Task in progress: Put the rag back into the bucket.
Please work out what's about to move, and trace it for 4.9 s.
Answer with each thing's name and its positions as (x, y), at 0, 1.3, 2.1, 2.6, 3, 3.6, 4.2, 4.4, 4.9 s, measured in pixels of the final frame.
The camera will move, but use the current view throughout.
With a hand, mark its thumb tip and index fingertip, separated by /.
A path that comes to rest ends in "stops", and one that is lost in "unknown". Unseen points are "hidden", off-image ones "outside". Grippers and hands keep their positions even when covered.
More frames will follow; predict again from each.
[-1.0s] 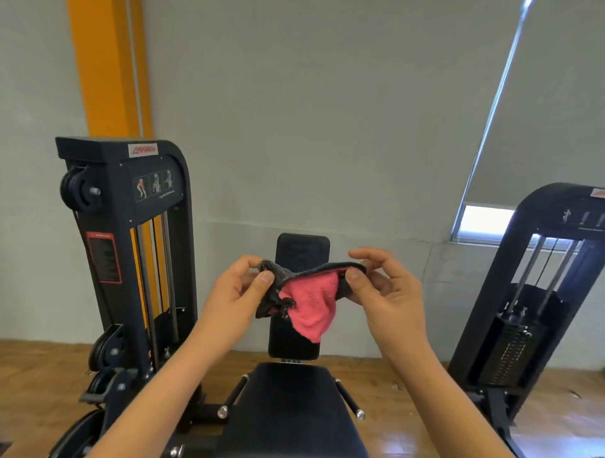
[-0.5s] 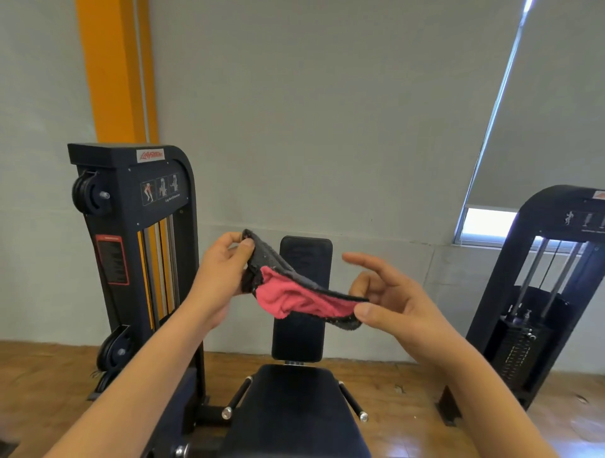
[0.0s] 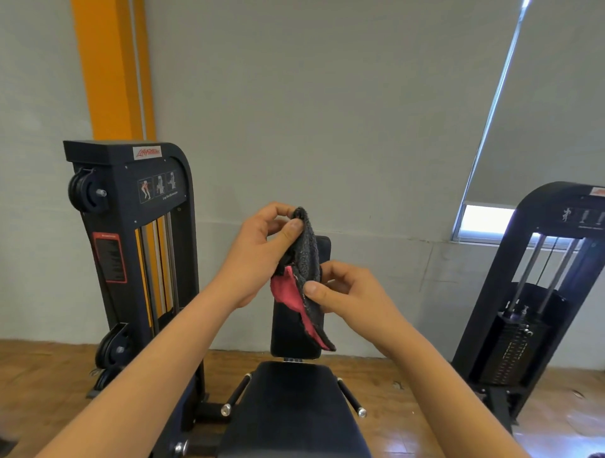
dark grey and pink rag: (302, 276) (319, 296) (318, 324) (333, 346) (417, 455) hidden hidden hidden hidden
left hand: (298, 221)/(304, 220) (308, 279)/(305, 265) (319, 298)/(324, 268) (321, 332)/(327, 304) (406, 412)/(415, 392) unknown
right hand: (303, 283)/(303, 279) (336, 281)/(323, 257) (327, 296)/(326, 266) (345, 329)/(333, 301) (438, 434)/(438, 404) unknown

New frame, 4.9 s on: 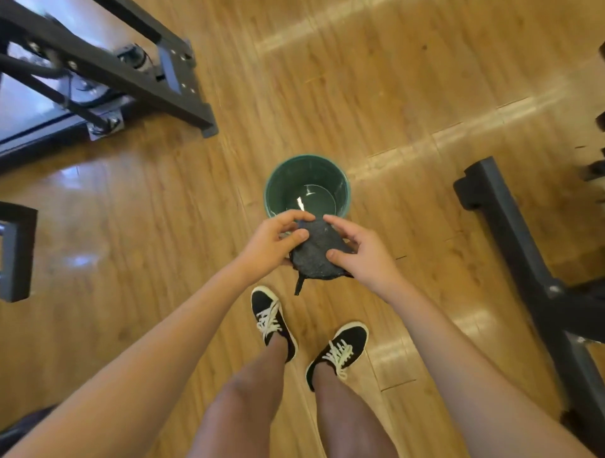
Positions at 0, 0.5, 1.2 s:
dark grey and pink rag: (320, 250) (315, 227) (316, 235)
left hand: (305, 230)/(314, 219) (307, 218)/(311, 208) (309, 233)/(311, 220)
right hand: (329, 252)/(325, 215) (323, 229)/(319, 207) (324, 235)/(321, 218)

